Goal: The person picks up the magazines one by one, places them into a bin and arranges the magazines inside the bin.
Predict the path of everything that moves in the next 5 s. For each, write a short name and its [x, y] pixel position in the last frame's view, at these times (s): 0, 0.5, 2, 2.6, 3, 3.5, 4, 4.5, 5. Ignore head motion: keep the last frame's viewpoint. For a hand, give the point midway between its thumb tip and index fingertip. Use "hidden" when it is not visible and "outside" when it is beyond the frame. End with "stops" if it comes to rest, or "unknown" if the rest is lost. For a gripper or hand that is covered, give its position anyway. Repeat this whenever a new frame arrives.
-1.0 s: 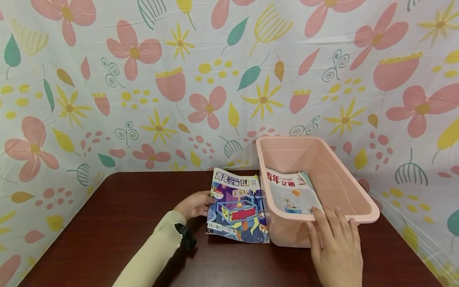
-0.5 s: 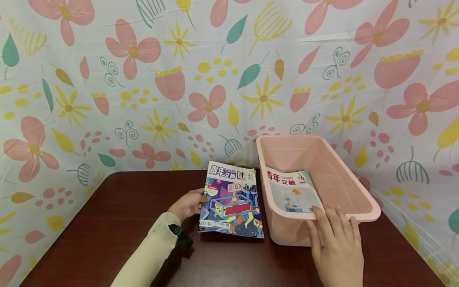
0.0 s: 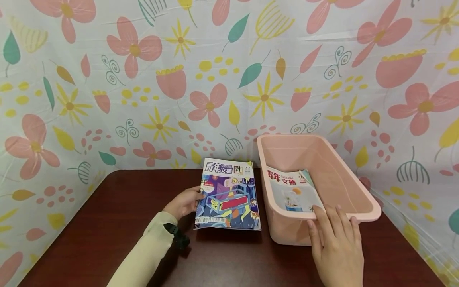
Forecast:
purple illustrated magazine: [228, 195] [225, 189] [236, 166] [253, 161] [266, 159] [281, 158] [292, 158] [296, 157] [307, 161]
left hand: [214, 191] [212, 186] [221, 168] [234, 162] [244, 159] [256, 157] [266, 155] [272, 154] [285, 155]

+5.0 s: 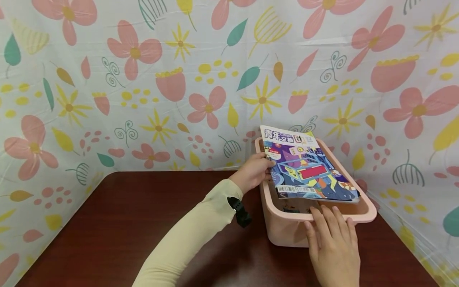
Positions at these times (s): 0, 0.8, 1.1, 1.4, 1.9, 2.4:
purple illustrated magazine: [305, 163] [311, 176] [294, 194] stops
left hand: [283, 157] [294, 164] [287, 158] [279, 157] [271, 165] [262, 174]

